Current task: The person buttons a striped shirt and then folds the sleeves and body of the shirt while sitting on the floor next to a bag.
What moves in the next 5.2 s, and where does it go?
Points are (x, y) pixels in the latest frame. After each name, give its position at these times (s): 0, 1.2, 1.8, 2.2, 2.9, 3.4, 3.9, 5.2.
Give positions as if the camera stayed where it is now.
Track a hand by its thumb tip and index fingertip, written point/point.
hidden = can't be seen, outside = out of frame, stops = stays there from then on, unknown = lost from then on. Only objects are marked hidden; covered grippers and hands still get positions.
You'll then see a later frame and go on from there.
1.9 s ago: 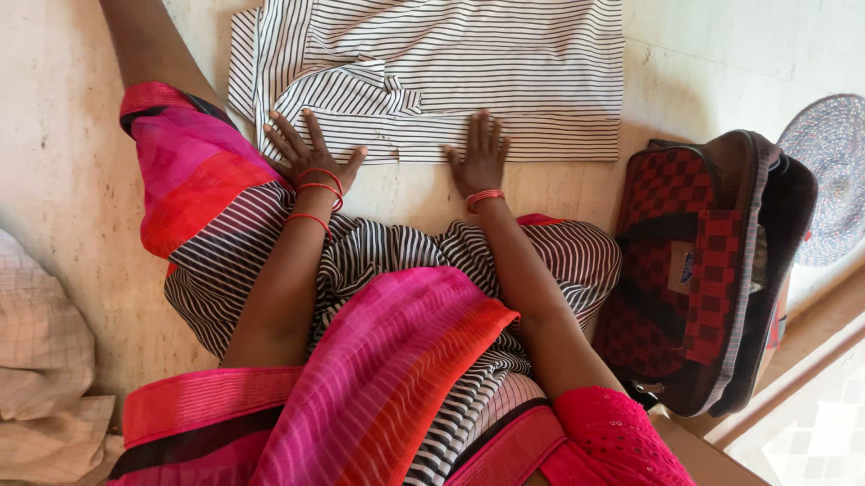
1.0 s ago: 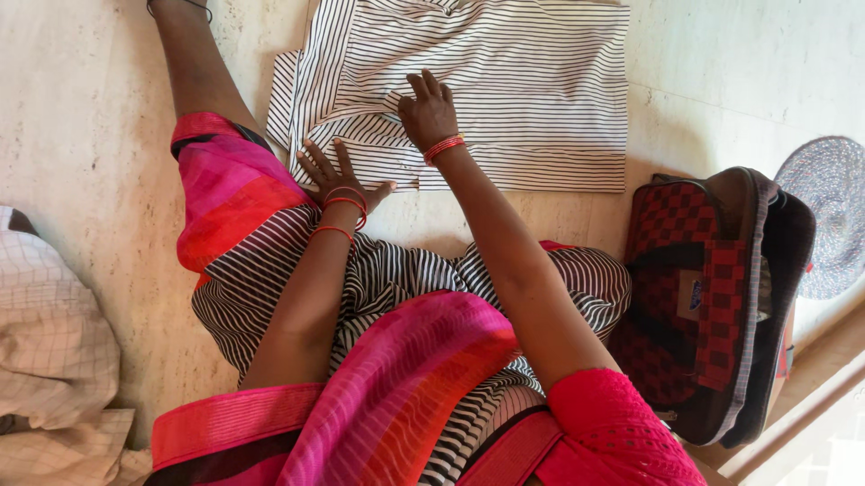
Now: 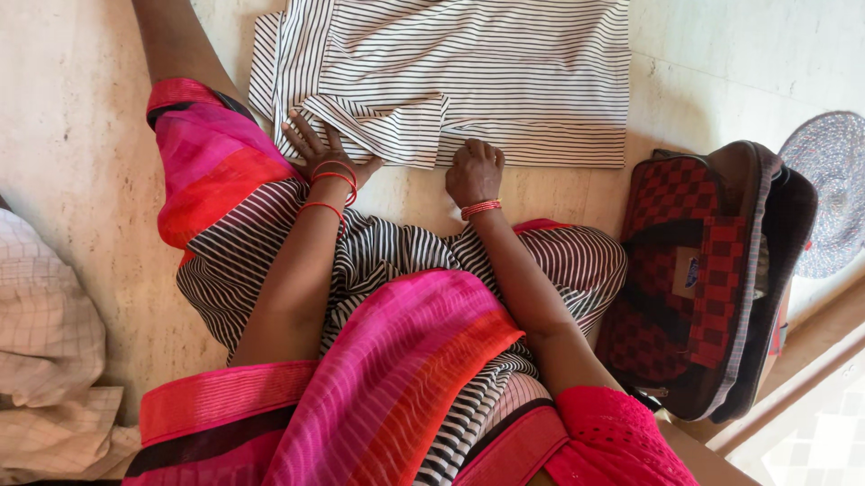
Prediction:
left hand: (384, 162)/(321, 122) (338, 138)/(289, 108) (396, 154)/(364, 108) (393, 156)/(350, 108) (400, 158)/(375, 112) (400, 160)/(369, 113) (400, 159)/(369, 113) (339, 134)/(335, 112)
right hand: (458, 166)/(458, 158) (402, 180)/(414, 138) (401, 180)/(415, 136) (400, 181)/(417, 138) (403, 186)/(410, 147) (495, 139)/(544, 138) (572, 138)/(616, 154) (465, 158)/(457, 132)

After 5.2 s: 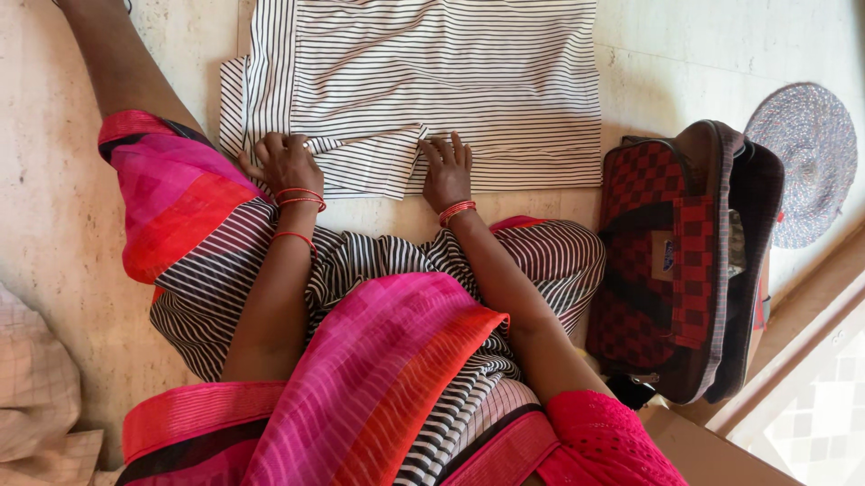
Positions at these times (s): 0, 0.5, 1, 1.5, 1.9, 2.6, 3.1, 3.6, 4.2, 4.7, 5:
left hand: (306, 153)/(299, 132) (289, 139)/(280, 121) (369, 174)/(324, 127) (381, 183)/(375, 152) (381, 164)/(377, 163) (371, 94)/(369, 92) (383, 161)/(378, 156) (384, 132)/(383, 122) (378, 173)/(377, 140) stops
right hand: (435, 166)/(424, 141) (450, 141)/(452, 124) (420, 159)/(463, 133) (476, 141)/(518, 127) (407, 177)/(441, 141) (406, 177)/(441, 141) (405, 179)/(442, 147) (405, 177)/(443, 143) (389, 174)/(401, 136) (407, 156)/(449, 127) (398, 160)/(457, 126)

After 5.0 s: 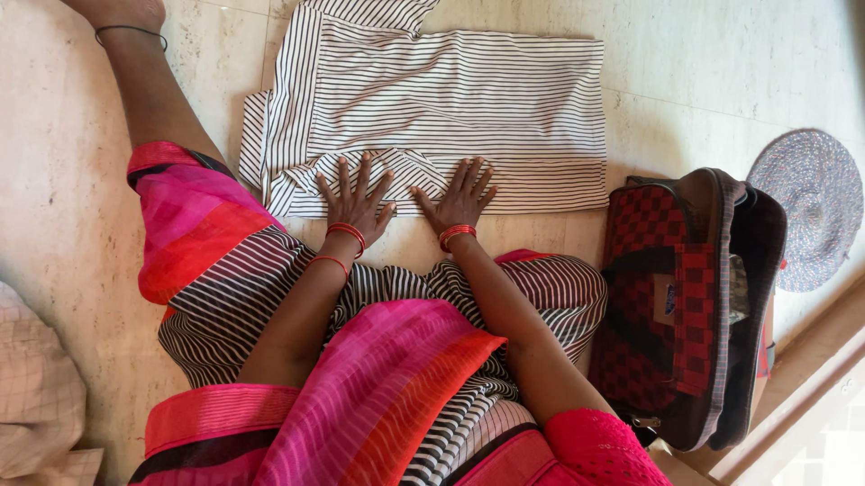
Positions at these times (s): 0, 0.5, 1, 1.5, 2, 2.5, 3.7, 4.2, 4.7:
white shirt with dark stripes: (432, 121) (434, 135) (435, 140) (438, 140) (432, 172) (434, 171) (431, 161) (428, 160) (420, 163)
left hand: (393, 206)/(390, 171) (394, 221)/(391, 189) (313, 81)/(293, 59) (322, 61)/(320, 63) (320, 197)/(322, 196) (356, 205)/(321, 174) (345, 179)/(329, 175) (307, 139)/(313, 135) (340, 155)/(327, 155)
right hand: (412, 190)/(469, 160) (413, 204)/(469, 175) (405, 204)/(436, 167) (406, 202)/(437, 165) (407, 202)/(439, 169) (502, 143)/(523, 120) (547, 117)/(563, 92) (598, 144)/(596, 139) (580, 154)/(587, 147)

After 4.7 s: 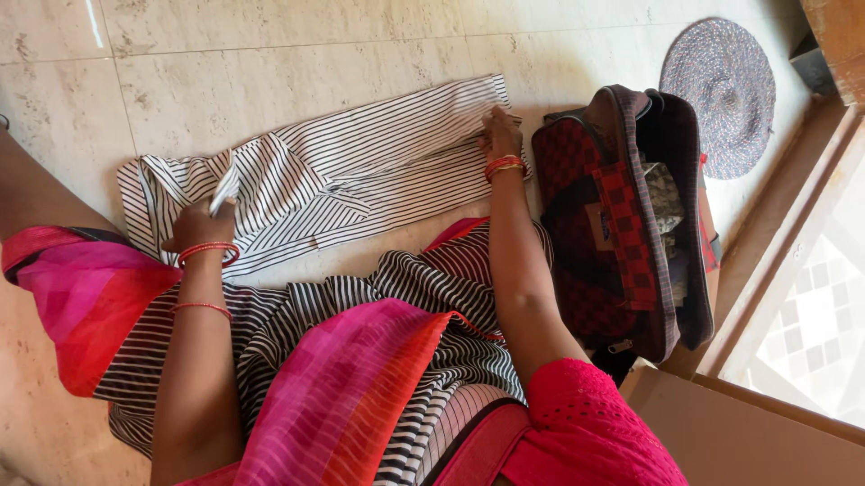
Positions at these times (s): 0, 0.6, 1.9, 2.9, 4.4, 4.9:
white shirt with dark stripes: (324, 178) (313, 181) (316, 180) (317, 189) (330, 194) (343, 192)
left hand: (232, 198)/(220, 201) (247, 208)/(155, 193) (326, 205)/(293, 164) (321, 210)/(287, 169) (225, 252)/(213, 222) (235, 254)/(204, 222)
right hand: (488, 117)/(495, 107) (485, 117)/(503, 99) (537, 79)/(531, 83) (497, 101)/(507, 101) (328, 180)/(331, 150) (268, 179)/(227, 154)

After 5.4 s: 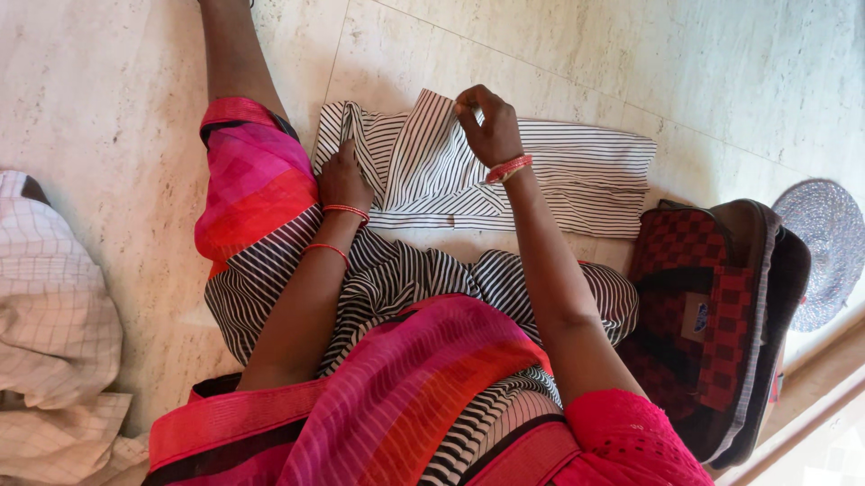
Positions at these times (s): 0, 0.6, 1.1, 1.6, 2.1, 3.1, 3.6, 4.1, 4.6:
white shirt with dark stripes: (480, 173) (473, 187) (491, 178) (512, 178) (503, 193) (492, 186) (496, 177) (528, 155) (526, 152)
left hand: (357, 174)/(352, 143) (382, 161)/(345, 143) (393, 180)/(387, 193) (374, 94)/(360, 88) (367, 157)/(382, 125) (395, 175)/(394, 144) (425, 195)/(422, 154) (414, 195)/(407, 153) (416, 182)/(394, 139)
right hand: (456, 107)/(461, 105) (481, 222)/(482, 218) (499, 211)/(500, 210) (500, 207)/(505, 205) (468, 210)/(471, 203) (465, 206)/(482, 182) (433, 213)/(449, 179) (441, 179)/(463, 148) (507, 185)/(545, 182)

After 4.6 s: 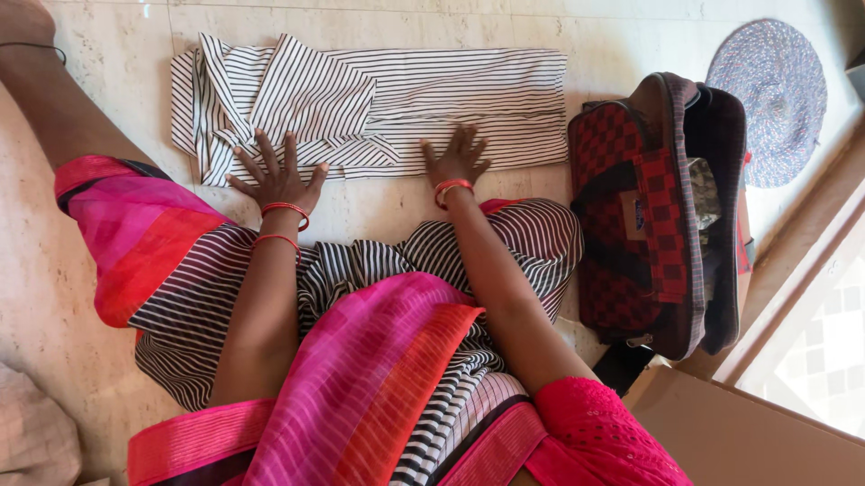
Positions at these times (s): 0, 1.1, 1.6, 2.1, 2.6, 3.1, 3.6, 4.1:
left hand: (327, 170)/(290, 135) (321, 173)/(284, 134) (320, 174)/(284, 134) (353, 186)/(333, 141) (367, 181)/(346, 138) (366, 178)/(348, 137) (364, 178)/(346, 137) (358, 173)/(335, 133)
right hand: (424, 143)/(462, 127) (375, 123)/(413, 91) (428, 114)/(470, 88) (366, 147)/(380, 110) (390, 142)/(416, 109) (403, 133)/(436, 102) (486, 107)/(534, 109) (389, 136)/(416, 99)

